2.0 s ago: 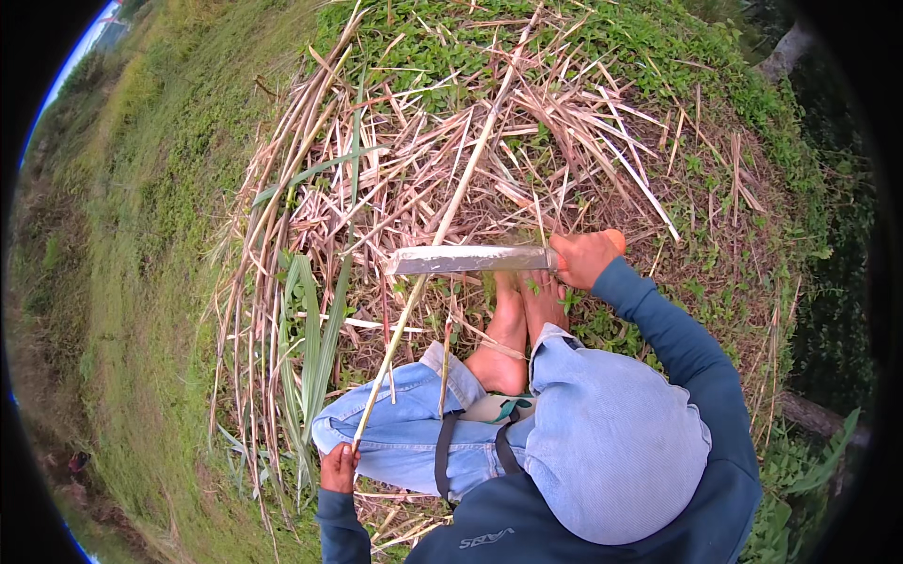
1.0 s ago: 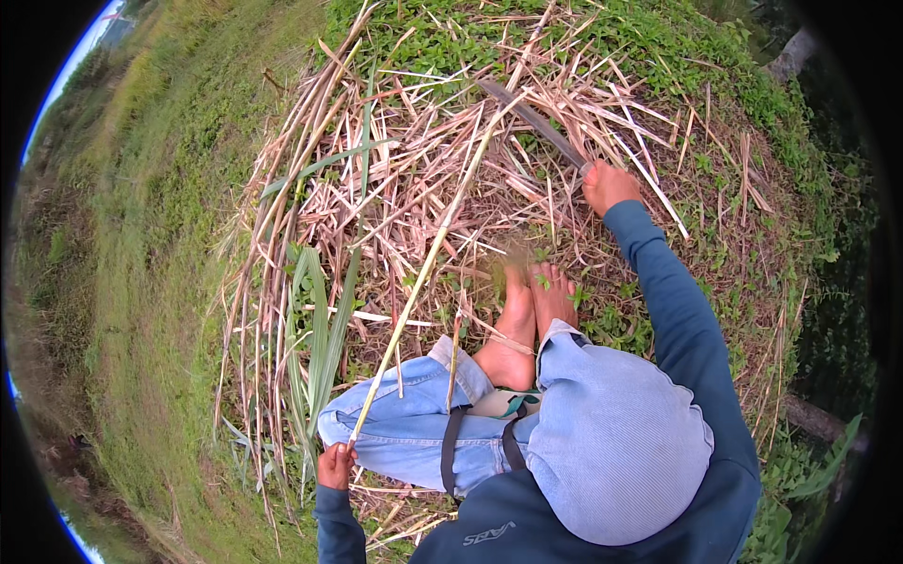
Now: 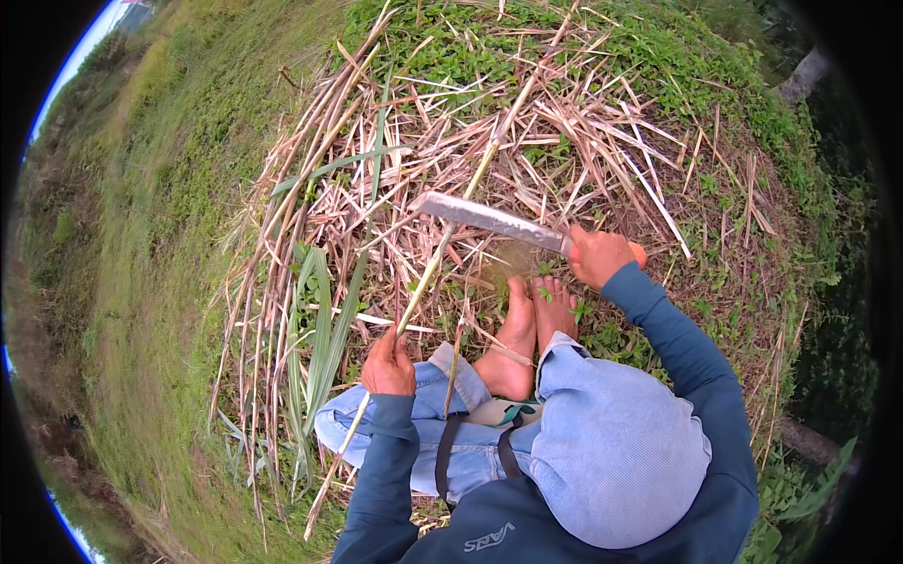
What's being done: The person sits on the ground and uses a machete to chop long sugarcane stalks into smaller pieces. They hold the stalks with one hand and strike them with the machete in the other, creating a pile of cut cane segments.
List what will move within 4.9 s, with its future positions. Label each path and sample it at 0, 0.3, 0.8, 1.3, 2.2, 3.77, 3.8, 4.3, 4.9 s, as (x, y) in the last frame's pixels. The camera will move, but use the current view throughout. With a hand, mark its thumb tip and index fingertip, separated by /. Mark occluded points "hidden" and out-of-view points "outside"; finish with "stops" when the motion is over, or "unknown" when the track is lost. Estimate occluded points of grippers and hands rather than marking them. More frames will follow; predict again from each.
machete with orange handle: (522, 230) (544, 182) (532, 226) (494, 311) (509, 264) (578, 161) (575, 161) (571, 161) (576, 172)
long pale sugarcane stalk: (442, 245) (444, 244) (439, 252) (439, 254) (444, 262) (429, 250) (426, 254) (472, 223) (441, 239)
left hand: (400, 340)/(393, 330) (379, 385)/(372, 375) (354, 429)/(349, 419) (365, 430)/(371, 427) (366, 443)/(374, 454) (307, 427)/(300, 420) (306, 421)/(298, 413) outside/(234, 561) (403, 338)/(400, 336)
right hand: (576, 249)/(581, 233) (586, 232)/(591, 220) (594, 229)/(595, 216) (560, 290)/(566, 279) (569, 281)/(573, 265) (604, 213)/(614, 210) (600, 212)/(609, 208) (598, 213)/(607, 207) (597, 229)/(606, 227)

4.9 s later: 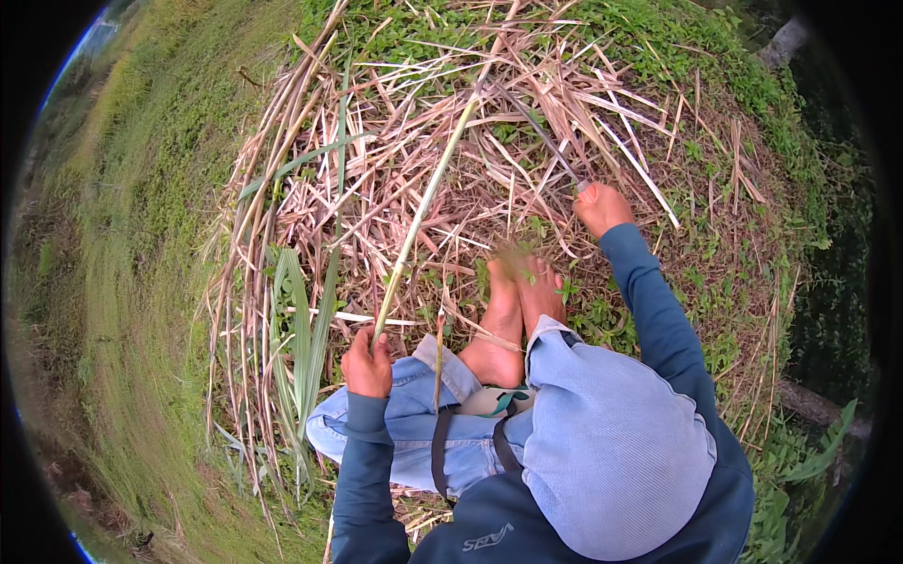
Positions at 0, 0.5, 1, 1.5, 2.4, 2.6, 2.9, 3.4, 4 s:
machete with orange handle: (550, 145) (501, 233) (524, 154) (528, 158) (541, 119) (493, 260) (509, 219) (506, 242) (521, 169)
long pale sugarcane stalk: (413, 228) (436, 216) (432, 220) (435, 219) (440, 214) (440, 225) stops
left hand: (384, 336)/(381, 333) (390, 340)/(409, 352) (377, 380)/(394, 391) (356, 378)/(349, 363) (379, 400)/(384, 396) (383, 397)/(390, 397) (378, 403)/(387, 409) (366, 416)/(373, 416) (396, 344)/(389, 338)
right hand: (577, 203)/(587, 200) (557, 256)/(559, 240) (579, 191)/(584, 181) (570, 201)/(578, 196) (578, 166)/(585, 164) (556, 258)/(559, 242) (566, 247)/(569, 232) (567, 243)/(570, 228) (563, 224)/(571, 214)

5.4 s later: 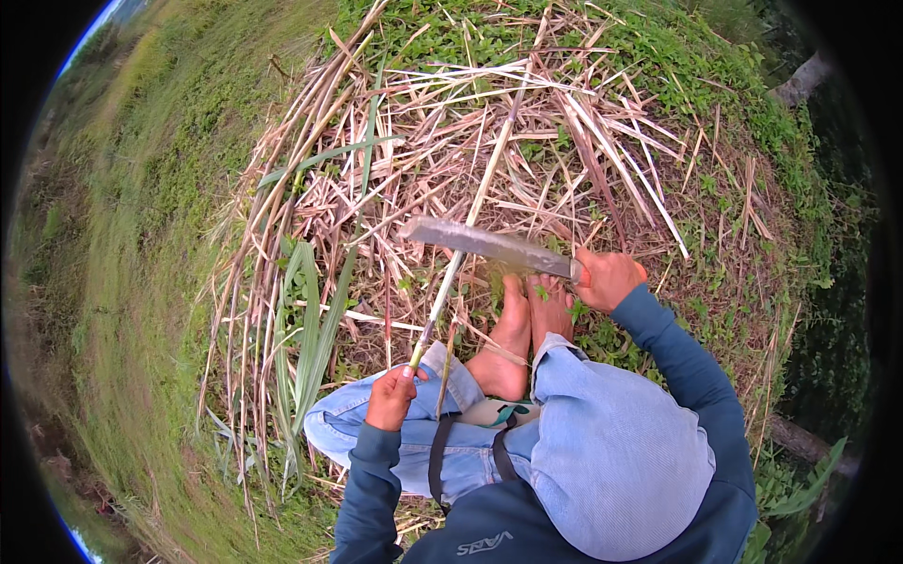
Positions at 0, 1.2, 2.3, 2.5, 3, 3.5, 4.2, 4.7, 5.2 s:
machete with orange handle: (522, 252) (536, 183) (491, 315) (546, 177) (521, 199) (529, 218) (537, 159) (524, 213) (519, 231)
long pale sugarcane stalk: (467, 230) (463, 228) (452, 234) (459, 227) (455, 225) (441, 225) (452, 213) (438, 238) (450, 241)
left hand: (408, 368)/(424, 379) (400, 387)/(415, 407) (400, 388)/(418, 402) (395, 391)/(414, 407) (388, 384)/(406, 407) (360, 428)/(375, 449) (406, 310)/(401, 302) (359, 423)/(365, 429) (365, 419)/(375, 437)
right hand: (582, 271)/(588, 252) (581, 244)/(589, 232) (561, 307)/(556, 289) (583, 238)/(588, 228) (570, 252)/(576, 240) (586, 228)/(589, 217) (572, 207)/(581, 197) (578, 234)/(582, 223) (569, 248)/(575, 234)

